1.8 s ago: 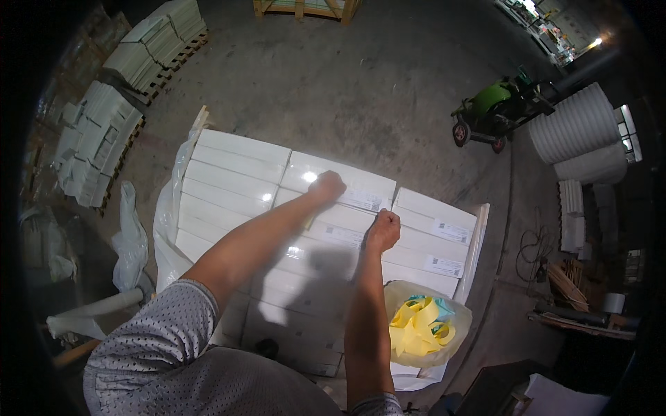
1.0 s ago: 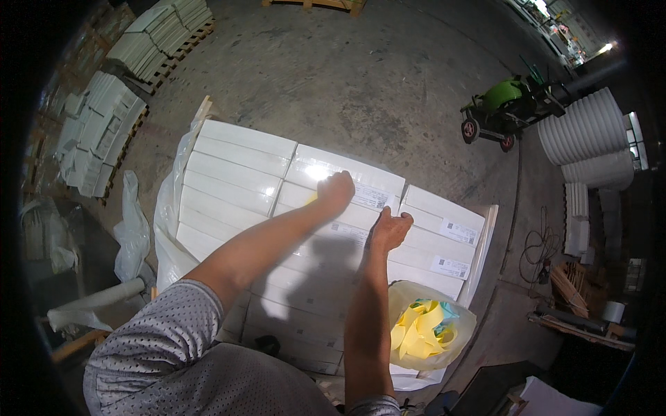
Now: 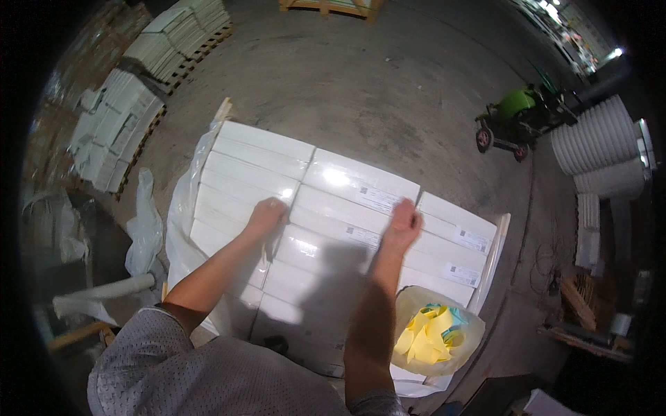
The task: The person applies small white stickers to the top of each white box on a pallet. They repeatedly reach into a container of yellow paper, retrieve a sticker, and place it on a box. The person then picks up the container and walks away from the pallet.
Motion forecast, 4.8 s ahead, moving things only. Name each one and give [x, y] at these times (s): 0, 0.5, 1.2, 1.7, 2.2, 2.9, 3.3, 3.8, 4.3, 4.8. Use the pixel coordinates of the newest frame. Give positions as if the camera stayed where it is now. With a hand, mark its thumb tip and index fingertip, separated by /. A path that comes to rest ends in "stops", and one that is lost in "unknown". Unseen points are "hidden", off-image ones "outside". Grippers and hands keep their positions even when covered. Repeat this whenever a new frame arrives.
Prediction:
translucent plastic container of yellow paper: [437, 332] [437, 332] [437, 332] [409, 325] [320, 303] [312, 300] stops
bunch of yellow-backed white stickers: [268, 245] [225, 307] [193, 323] [174, 331] [191, 329] [178, 325] [180, 329] [185, 337] [173, 318] [182, 320]
white printed sticker: hidden hidden hidden hidden hidden hidden hidden [188, 334] [178, 316] [190, 317]
left hand: [283, 206]/[286, 211] [243, 275]/[242, 279] [195, 296]/[193, 296] [194, 313]/[192, 311] [186, 297]/[189, 296] [192, 299]/[196, 301] [186, 303]/[190, 309] [193, 306]/[212, 324] [187, 297]/[196, 318] [196, 300]/[204, 316]
right hand: [411, 209]/[409, 201] [328, 287]/[323, 290] [388, 356]/[400, 351] [371, 329]/[375, 329] [274, 315]/[281, 318] [227, 336]/[229, 332] [225, 332]/[228, 327] [196, 334]/[202, 324] [192, 322]/[197, 314] [211, 324]/[215, 319]

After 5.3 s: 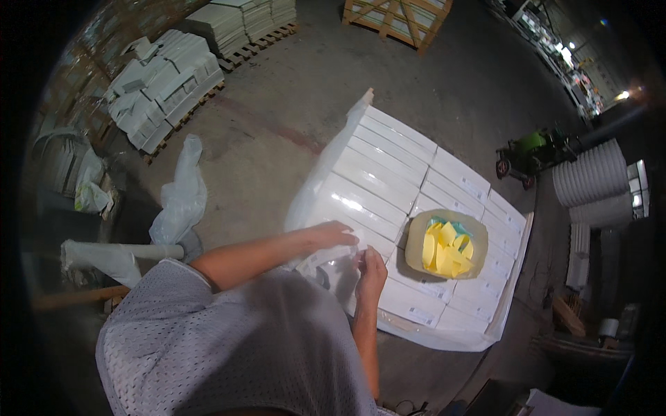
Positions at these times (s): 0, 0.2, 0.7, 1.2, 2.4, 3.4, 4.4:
white printed sticker: [337, 252] [338, 253] [339, 254] [337, 256] [356, 255] [370, 263] [432, 313]
yellow backing paper strip: hidden hidden hidden hidden hidden [369, 274] [431, 235]
left hand: [357, 242]/[354, 244] [358, 244]/[357, 246] [357, 248]/[353, 244] [355, 249]/[351, 246] [360, 248]/[358, 242] [371, 248]/[372, 250] [420, 223]/[417, 222]
right hand: [371, 251]/[362, 251] [368, 252]/[362, 249] [364, 256]/[361, 253] [362, 255]/[358, 253] [366, 250]/[368, 253] [372, 247]/[371, 248] [437, 329]/[435, 326]

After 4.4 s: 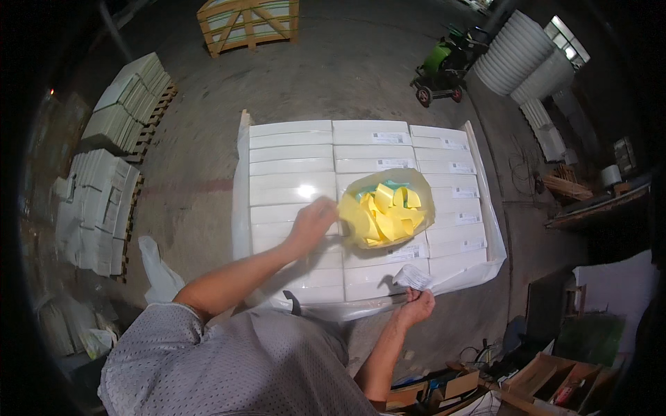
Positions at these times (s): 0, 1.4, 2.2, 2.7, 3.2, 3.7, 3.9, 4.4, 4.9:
bunch of yellow-backed white stickers: hidden [277, 303] [273, 315] [269, 314] [272, 316] [275, 313] [276, 312] [279, 310] [283, 304]
white printed sticker: [413, 278] [334, 282] [326, 297] [324, 297] [325, 295] [323, 293] hidden hidden hidden
left hand: [335, 211]/[334, 211] [315, 283]/[308, 284] [310, 300]/[302, 302] [302, 298]/[300, 299] [304, 295]/[298, 297] [301, 295]/[297, 295] [301, 294]/[300, 293] [297, 291]/[293, 291] [285, 313]/[279, 312]
right hand: [427, 290]/[424, 288] [355, 287]/[359, 286] [345, 302]/[346, 303] [349, 301]/[346, 303] [343, 297]/[345, 302] [346, 291]/[346, 292] [335, 283]/[330, 283] [307, 283]/[301, 286] [344, 277]/[339, 280]

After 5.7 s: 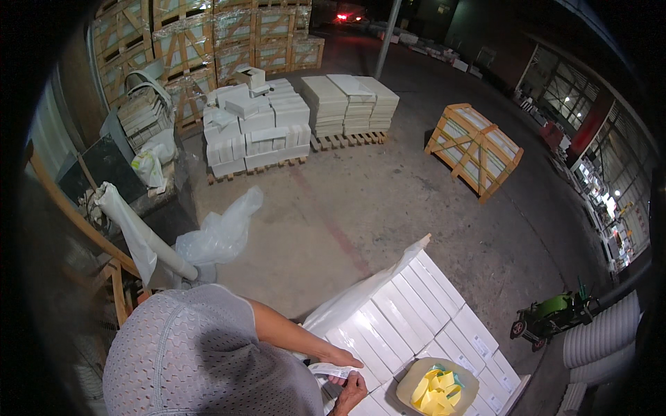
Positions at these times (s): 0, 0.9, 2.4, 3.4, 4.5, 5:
bunch of yellow-backed white stickers: [328, 369] [326, 366] hidden [314, 358] [317, 358] [322, 364]
white printed sticker: [336, 370] [349, 372] [349, 367] [335, 367] [345, 371] [351, 386]
left hand: [363, 365]/[350, 380] [364, 360]/[360, 374] [349, 367]/[347, 366] [351, 367]/[352, 362] [354, 371]/[358, 363] [362, 370]/[359, 374]
right hand: [352, 373]/[350, 374] [371, 378]/[362, 380] [357, 375]/[352, 378] [355, 373]/[352, 373] [360, 374]/[357, 374] [365, 373]/[363, 375]

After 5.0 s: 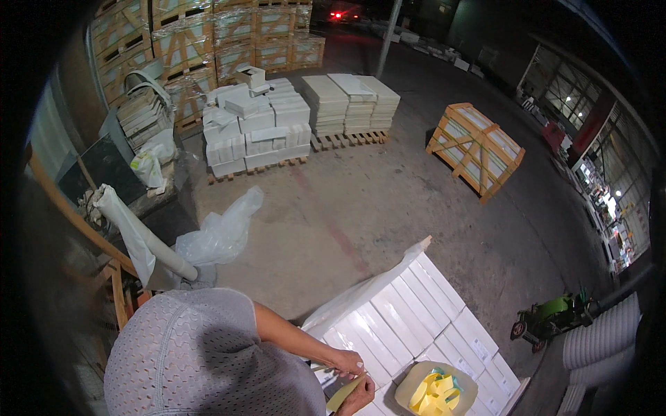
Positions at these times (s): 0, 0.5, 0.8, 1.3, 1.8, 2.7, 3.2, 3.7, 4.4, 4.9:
bunch of yellow-backed white stickers: [321, 367] hidden hidden hidden [416, 350] [312, 354] [311, 350] [309, 355] [304, 361] [324, 352]
white printed sticker: [350, 389] [352, 393] [384, 401] outside [364, 414] [361, 380] [360, 375] [362, 375] [356, 368] [372, 379]
yellow backing paper strip: [344, 394] [342, 395] [379, 392] [450, 388] hidden hidden hidden hidden hidden hidden
left hand: [361, 374]/[357, 377] [356, 374]/[354, 375] [376, 373]/[375, 373] [449, 379]/[448, 376] [438, 374]/[439, 370] [351, 369]/[340, 365] [349, 361]/[344, 355] [351, 362]/[344, 357] [346, 364]/[342, 354] [347, 339]/[343, 343]
right hand: [364, 377]/[361, 378] [363, 380]/[359, 380] [380, 413]/[376, 410] outside outside [366, 398]/[365, 398] [366, 393]/[363, 393] [368, 392]/[366, 397] [370, 378]/[367, 374] [354, 360]/[351, 356]

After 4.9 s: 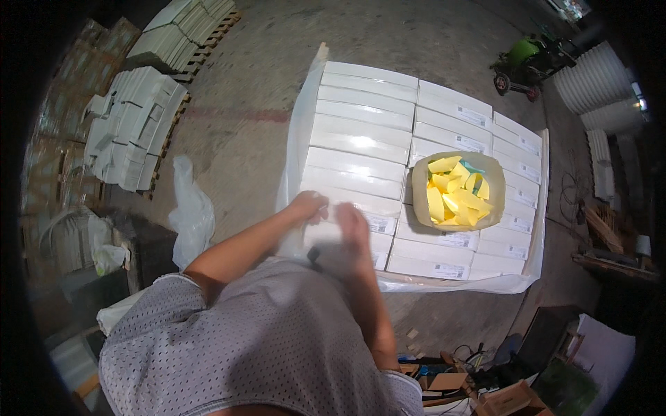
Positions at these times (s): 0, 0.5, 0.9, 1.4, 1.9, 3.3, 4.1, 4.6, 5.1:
bunch of yellow-backed white stickers: [317, 231] [326, 230] [319, 234] [324, 232] [318, 237] [335, 225] stops
white printed sticker: hidden [333, 225] [335, 222] [337, 227] [337, 225] [343, 216] [347, 214] [348, 214] [358, 218]
left hand: [326, 200]/[326, 207] [344, 193]/[355, 213] [347, 198]/[355, 224] [342, 201]/[350, 213] [348, 214]/[350, 213] [351, 205]/[354, 193] [353, 202]/[354, 195] [356, 198]/[355, 195] [363, 197]/[365, 200]
right hand: [349, 214]/[346, 212] [366, 223]/[366, 222] [358, 219]/[358, 219] [362, 219]/[361, 219] [368, 216]/[359, 220] [364, 203]/[362, 210] [360, 208]/[361, 207] [365, 203]/[362, 204] [370, 199]/[367, 202]

